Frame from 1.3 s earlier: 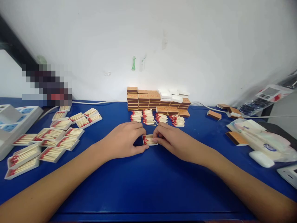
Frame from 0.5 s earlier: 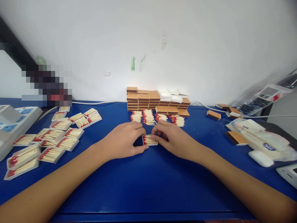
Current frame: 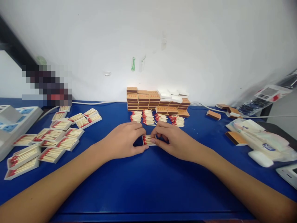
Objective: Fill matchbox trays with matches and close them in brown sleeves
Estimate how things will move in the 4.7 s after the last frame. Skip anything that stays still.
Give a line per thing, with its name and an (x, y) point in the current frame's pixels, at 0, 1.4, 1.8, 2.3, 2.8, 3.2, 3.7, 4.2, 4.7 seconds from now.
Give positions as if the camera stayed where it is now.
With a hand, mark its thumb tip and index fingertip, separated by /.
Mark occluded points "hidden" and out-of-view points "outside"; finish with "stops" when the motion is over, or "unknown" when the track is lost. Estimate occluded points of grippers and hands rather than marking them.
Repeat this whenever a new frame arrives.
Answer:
white tray filled with matches: (150, 141) (149, 138) (144, 123) (146, 125) (146, 125) (148, 126) hidden hidden hidden
brown matchbox sleeve: (183, 113) (183, 112) (166, 115) (158, 122) (158, 122) (154, 125) (150, 133) (143, 92) (141, 87)
left hand: (147, 145)/(143, 139) (146, 142)/(143, 136) (142, 128)/(137, 124) (143, 131)/(139, 125) (144, 133)/(142, 124) (148, 136)/(147, 124) (153, 145)/(150, 128) (140, 100)/(139, 92) (141, 89)/(141, 85)
right hand: (153, 139)/(153, 141) (183, 110)/(190, 117) (170, 109)/(177, 119) (159, 120)/(163, 125) (161, 118)/(162, 124) (160, 121)/(160, 123) (156, 130)/(145, 123) (168, 114)/(163, 107) (172, 109)/(170, 112)

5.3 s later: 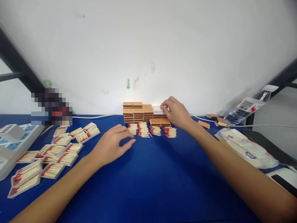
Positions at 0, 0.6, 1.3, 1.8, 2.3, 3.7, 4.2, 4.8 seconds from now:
white matchbox tray: (158, 109) (157, 107) (143, 153) (144, 154) (140, 148) (141, 151) (142, 152) (141, 149)
small bunch of red-tipped matches: hidden hidden hidden hidden (146, 141) (143, 154) (142, 155) hidden
left hand: (135, 142)/(135, 141) (132, 142)/(133, 140) (143, 161)/(141, 147) (140, 160)/(139, 153) (138, 153)/(136, 148) (138, 156)/(137, 151) (139, 157)/(137, 152) (138, 155)/(136, 150)
right hand: (162, 108)/(161, 110) (161, 110)/(160, 111) (148, 150)/(148, 152) (146, 137)/(147, 137) (148, 138)/(149, 140) (144, 149)/(146, 150) (146, 138)/(146, 138) (147, 139)/(149, 141)

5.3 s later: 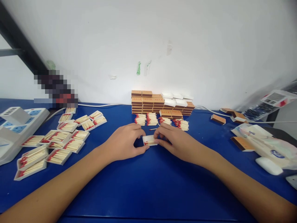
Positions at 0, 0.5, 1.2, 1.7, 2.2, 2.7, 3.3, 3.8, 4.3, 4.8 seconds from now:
small bunch of red-tipped matches: hidden (154, 129) (153, 130) (149, 139) hidden hidden hidden hidden hidden hidden
small bunch of red-tipped matches: hidden hidden hidden hidden hidden (152, 130) (150, 140) hidden hidden hidden
small bunch of red-tipped matches: hidden hidden hidden hidden hidden hidden hidden (153, 132) (154, 133) (151, 141)
right hand: (156, 139)/(155, 140) (156, 131)/(154, 130) (154, 129)/(156, 131) (152, 136)/(152, 137) (154, 128)/(152, 127) (153, 128)/(154, 131) (154, 136)/(153, 139) (158, 131)/(153, 131) (156, 131)/(158, 135) (157, 138)/(157, 141)

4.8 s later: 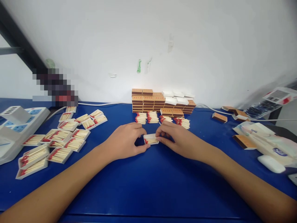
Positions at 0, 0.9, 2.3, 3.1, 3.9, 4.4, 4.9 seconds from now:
small bunch of red-tipped matches: hidden hidden hidden (174, 125) (167, 129) (152, 139) hidden
right hand: (158, 137)/(158, 139) (164, 123)/(166, 126) (163, 126)/(162, 129) (170, 124)/(172, 127) (168, 127)/(170, 130) (156, 137)/(157, 139) (154, 130)/(156, 130)

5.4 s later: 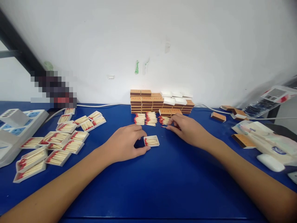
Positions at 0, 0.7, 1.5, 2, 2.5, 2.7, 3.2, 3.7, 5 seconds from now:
small bunch of red-tipped matches: hidden hidden hidden (166, 127) (166, 126) (166, 126) (165, 128) (152, 141) hidden
right hand: (168, 126)/(170, 127) (168, 125)/(167, 125) (167, 126)/(168, 126) (167, 126)/(168, 127) (167, 126)/(167, 126) (167, 125)/(168, 128) (166, 127)/(168, 130) (155, 138)/(156, 140) (166, 126)/(168, 128)

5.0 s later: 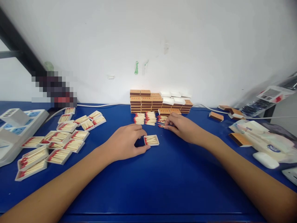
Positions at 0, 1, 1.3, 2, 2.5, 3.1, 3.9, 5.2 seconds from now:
small bunch of red-tipped matches: (162, 126) (152, 140) hidden hidden hidden hidden hidden hidden
right hand: (165, 126)/(167, 128) (154, 139)/(156, 141) (159, 137)/(161, 140) (157, 139)/(158, 140) (159, 134)/(160, 136) (162, 128)/(165, 127) (163, 129)/(165, 131) (162, 129)/(167, 132)

